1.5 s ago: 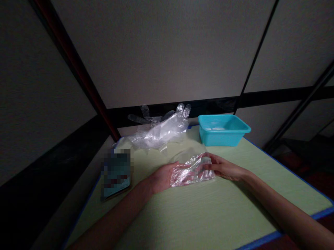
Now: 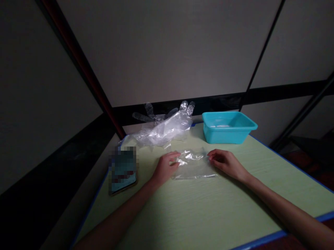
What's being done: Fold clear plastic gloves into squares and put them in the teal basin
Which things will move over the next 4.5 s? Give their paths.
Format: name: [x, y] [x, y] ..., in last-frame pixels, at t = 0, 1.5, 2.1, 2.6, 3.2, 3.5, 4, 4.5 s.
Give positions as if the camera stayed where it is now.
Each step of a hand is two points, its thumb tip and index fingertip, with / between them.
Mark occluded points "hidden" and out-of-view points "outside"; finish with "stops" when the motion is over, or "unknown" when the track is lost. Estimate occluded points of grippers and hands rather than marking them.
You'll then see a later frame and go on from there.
left hand: [178, 163]/[183, 155] [183, 183]/[185, 161] [183, 196]/[189, 171] [187, 206]/[190, 172] [189, 213]/[190, 174] unknown
right hand: [211, 160]/[208, 159] [224, 169]/[214, 160] [224, 174]/[212, 160] [224, 174]/[211, 157] [225, 173]/[211, 159] [222, 173]/[211, 160] [216, 203]/[204, 177] [218, 204]/[208, 175]

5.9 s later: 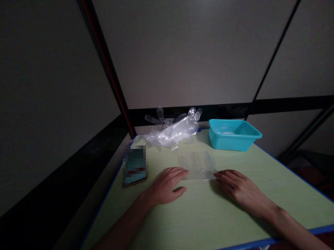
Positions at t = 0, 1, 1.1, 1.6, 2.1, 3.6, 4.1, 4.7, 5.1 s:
clear plastic glove: [198, 165] [198, 164] [199, 166] [206, 184] [198, 185] [194, 165] [194, 168] [193, 167] [195, 171]
left hand: [184, 189]/[191, 173] [181, 174]/[185, 178] [182, 173]/[186, 175] [186, 168]/[182, 172] [180, 167]/[178, 169] [213, 211]/[221, 186] unknown
right hand: [222, 183]/[214, 182] [220, 174]/[214, 172] [221, 171]/[217, 172] [225, 163]/[223, 167] [213, 169]/[216, 175] [217, 167]/[205, 158] [214, 166]/[202, 158] [210, 161]/[199, 154] [211, 160]/[200, 154]

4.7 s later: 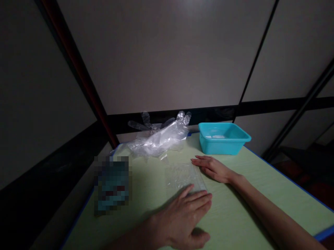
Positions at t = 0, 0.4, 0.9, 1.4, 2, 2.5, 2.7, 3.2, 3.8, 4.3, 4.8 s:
clear plastic glove: [185, 179] [187, 184] [188, 188] [187, 183] [189, 183] [191, 187] stops
left hand: [213, 241]/[216, 205] outside/[226, 222] [201, 202]/[208, 175] outside/[221, 205] [208, 227]/[214, 221] [187, 192]/[187, 167] [191, 197]/[189, 169] [194, 199]/[188, 169] unknown
right hand: [203, 170]/[191, 163] [203, 169]/[192, 163] [202, 168]/[192, 162] [201, 167]/[192, 163] [204, 171]/[194, 162] [198, 180]/[191, 165] [197, 184]/[191, 166] [199, 194]/[192, 165] [199, 194]/[191, 166] unknown

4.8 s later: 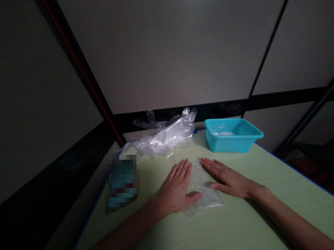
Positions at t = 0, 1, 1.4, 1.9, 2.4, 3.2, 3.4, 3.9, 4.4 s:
left hand: [200, 196]/[193, 165] [178, 165]/[177, 161] [182, 167]/[181, 161] [185, 170]/[185, 162] [181, 166]/[180, 161] [181, 165]/[179, 161] [182, 165]/[181, 162] [180, 165]/[180, 160] [179, 164]/[179, 162]

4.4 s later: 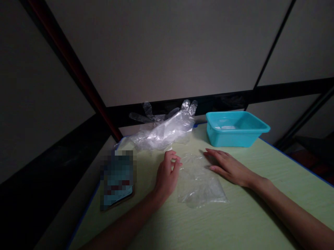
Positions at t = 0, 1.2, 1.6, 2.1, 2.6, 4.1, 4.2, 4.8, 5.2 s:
left hand: [178, 159]/[178, 157] [192, 179]/[196, 158] [201, 183]/[199, 161] [199, 189]/[195, 164] [195, 194]/[189, 163] unknown
right hand: [211, 169]/[205, 150] [209, 180]/[203, 152] [204, 187]/[197, 158] [204, 188]/[197, 158] unknown

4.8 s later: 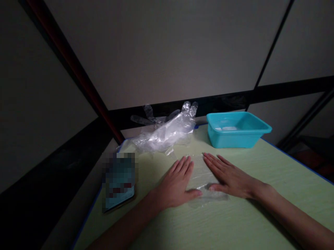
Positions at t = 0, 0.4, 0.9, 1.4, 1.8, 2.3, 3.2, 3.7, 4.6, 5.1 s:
clear plastic glove: [201, 180] [201, 180] [201, 181] [201, 180] [202, 180] [201, 179] [200, 180] [200, 179] [198, 168] [197, 164]

